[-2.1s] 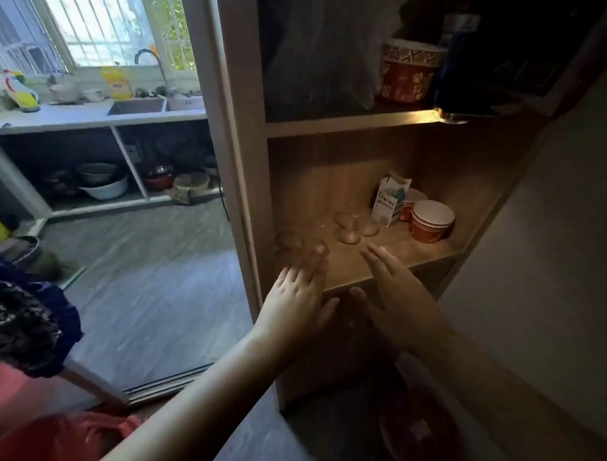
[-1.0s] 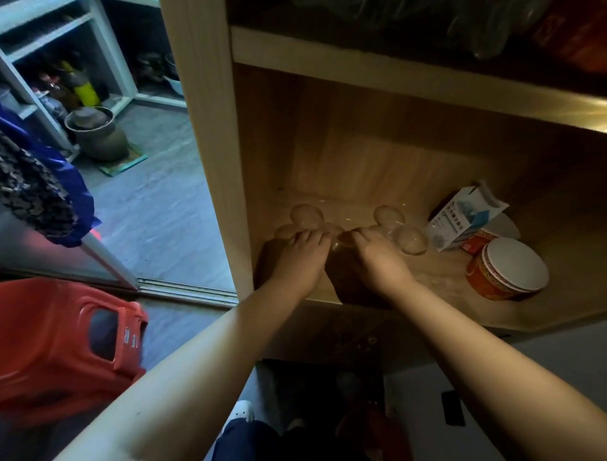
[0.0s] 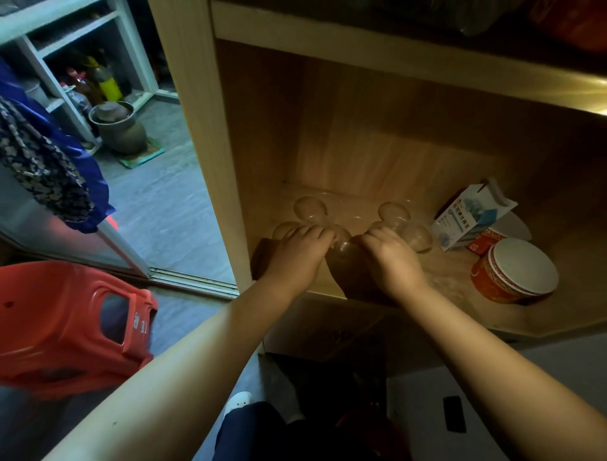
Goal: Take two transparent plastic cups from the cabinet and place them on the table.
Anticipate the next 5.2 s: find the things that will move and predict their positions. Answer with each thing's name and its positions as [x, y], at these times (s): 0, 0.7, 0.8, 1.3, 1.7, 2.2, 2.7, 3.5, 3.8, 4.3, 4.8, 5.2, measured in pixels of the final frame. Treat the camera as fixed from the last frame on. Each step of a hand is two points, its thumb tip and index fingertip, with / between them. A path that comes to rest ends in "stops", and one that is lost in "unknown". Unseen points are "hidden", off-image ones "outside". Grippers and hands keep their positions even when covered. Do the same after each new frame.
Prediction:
transparent plastic cup: [300, 233] [252, 257] [179, 286] outside hidden hidden hidden hidden hidden outside outside outside
transparent plastic cup: [350, 243] [357, 239] [302, 263] outside outside outside outside outside outside outside outside outside
left hand: [320, 250]/[334, 234] [283, 269]/[300, 260] [189, 312]/[212, 296] outside unknown
right hand: [368, 252]/[358, 240] [361, 279]/[354, 261] [299, 310]/[288, 291] outside unknown

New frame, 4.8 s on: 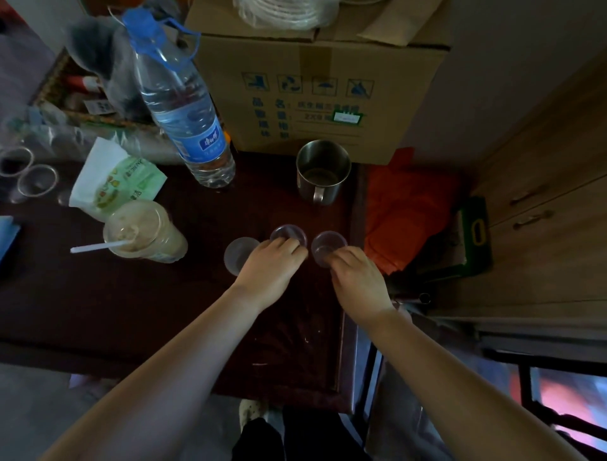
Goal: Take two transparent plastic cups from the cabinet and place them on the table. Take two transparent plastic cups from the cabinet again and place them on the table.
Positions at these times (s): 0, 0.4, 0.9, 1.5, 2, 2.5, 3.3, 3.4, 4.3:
left hand: [286, 265]/[302, 255] [290, 269]/[303, 260] [286, 317]/[291, 263] unknown
right hand: [338, 273]/[327, 258] [337, 275]/[328, 256] [336, 343]/[374, 295] unknown

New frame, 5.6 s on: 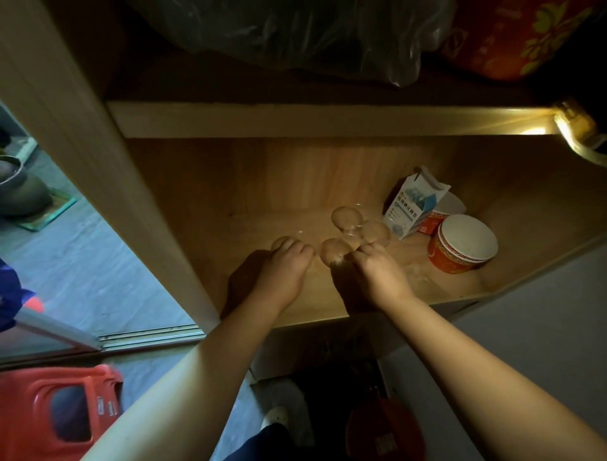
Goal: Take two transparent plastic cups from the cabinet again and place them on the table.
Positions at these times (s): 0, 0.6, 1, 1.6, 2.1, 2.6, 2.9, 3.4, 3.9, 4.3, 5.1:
transparent plastic cup: [292, 246] [288, 256] [276, 297] [67, 417] hidden hidden hidden hidden hidden hidden hidden
transparent plastic cup: [342, 251] [335, 273] [338, 290] [149, 392] hidden hidden hidden hidden hidden hidden hidden
left hand: [301, 261]/[313, 253] [313, 267]/[319, 260] [292, 315]/[294, 311] outside unknown
right hand: [360, 270]/[349, 257] [355, 293]/[350, 272] [347, 312]/[346, 302] [135, 449]/[146, 438] unknown

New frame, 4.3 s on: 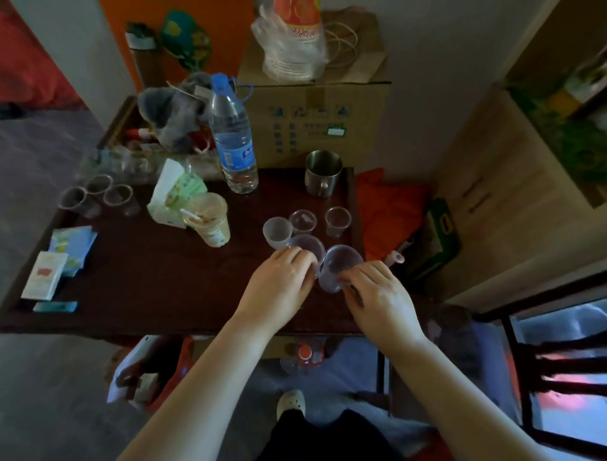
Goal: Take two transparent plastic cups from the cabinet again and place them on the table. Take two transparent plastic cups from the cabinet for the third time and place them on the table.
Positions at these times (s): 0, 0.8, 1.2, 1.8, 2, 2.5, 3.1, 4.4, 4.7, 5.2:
transparent plastic cup: [306, 253] [310, 240] [311, 243] [313, 240] [312, 242] [309, 247] [309, 247] hidden hidden hidden
transparent plastic cup: [339, 267] [338, 240] [335, 248] [338, 243] [337, 243] [334, 246] [334, 246] hidden hidden hidden
left hand: [313, 274]/[313, 272] [317, 253]/[316, 251] [316, 259]/[317, 255] [314, 255]/[323, 243] [314, 257]/[322, 243] [327, 241]/[325, 221] outside/[595, 395] unknown
right hand: [347, 286]/[343, 277] [348, 257]/[340, 248] [341, 263]/[337, 256] [348, 260]/[337, 251] [346, 258]/[338, 248] [361, 249]/[369, 231] outside unknown

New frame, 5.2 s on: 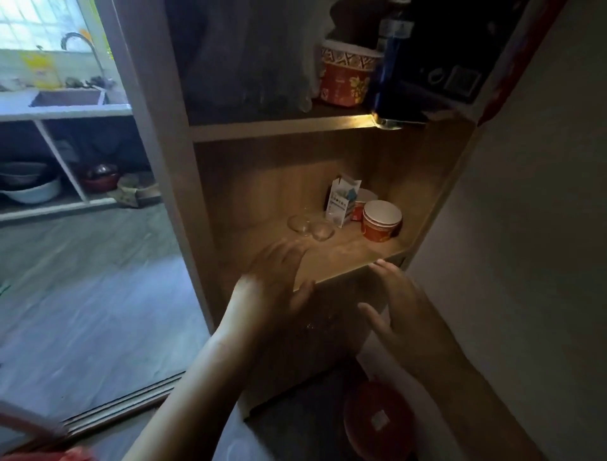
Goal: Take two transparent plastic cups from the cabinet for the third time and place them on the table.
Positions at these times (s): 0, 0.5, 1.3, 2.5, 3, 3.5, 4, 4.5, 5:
transparent plastic cup: [301, 221] [301, 221] [301, 221] [284, 235] [286, 248] [283, 243] [238, 281] outside hidden
transparent plastic cup: [323, 228] [323, 228] [323, 228] [316, 241] [316, 251] [316, 244] [289, 280] outside hidden
left hand: [311, 282]/[306, 246] [306, 243]/[300, 212] [310, 234]/[311, 211] [298, 230]/[298, 233] [303, 243]/[302, 243] [298, 241]/[295, 242] [275, 297]/[265, 303] outside unknown
right hand: [357, 302]/[368, 261] [322, 249]/[326, 220] [321, 238]/[321, 218] [327, 246]/[320, 238] [323, 261]/[321, 249] [320, 249]/[323, 241] [306, 289]/[301, 287] outside unknown

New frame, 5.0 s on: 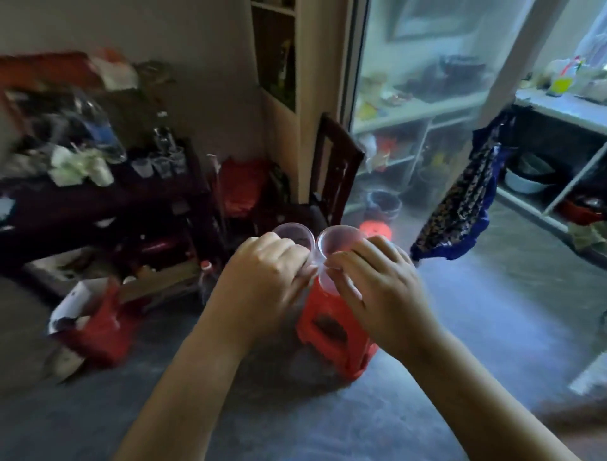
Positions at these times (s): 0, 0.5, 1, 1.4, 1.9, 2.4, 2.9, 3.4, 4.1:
transparent plastic cup: [293, 243] [93, 219] [128, 158] [150, 136] [152, 142] [157, 158] [161, 167] [161, 168] [154, 155]
transparent plastic cup: [339, 254] [132, 210] [156, 153] [170, 131] [172, 144] [175, 158] [180, 167] [179, 166] [169, 154]
left hand: [316, 259]/[297, 273] [111, 234]/[103, 239] [140, 176]/[135, 173] [157, 147]/[157, 146] [157, 151]/[160, 150] [157, 163]/[161, 164] [159, 171]/[167, 170] [160, 175]/[166, 167] [158, 156]/[158, 151]
right hand: [334, 264]/[334, 262] [130, 225]/[134, 221] [159, 168]/[156, 160] [175, 139]/[173, 139] [177, 157]/[170, 150] [184, 167]/[175, 163] [189, 175]/[182, 171] [188, 174]/[179, 170] [167, 161]/[172, 152]

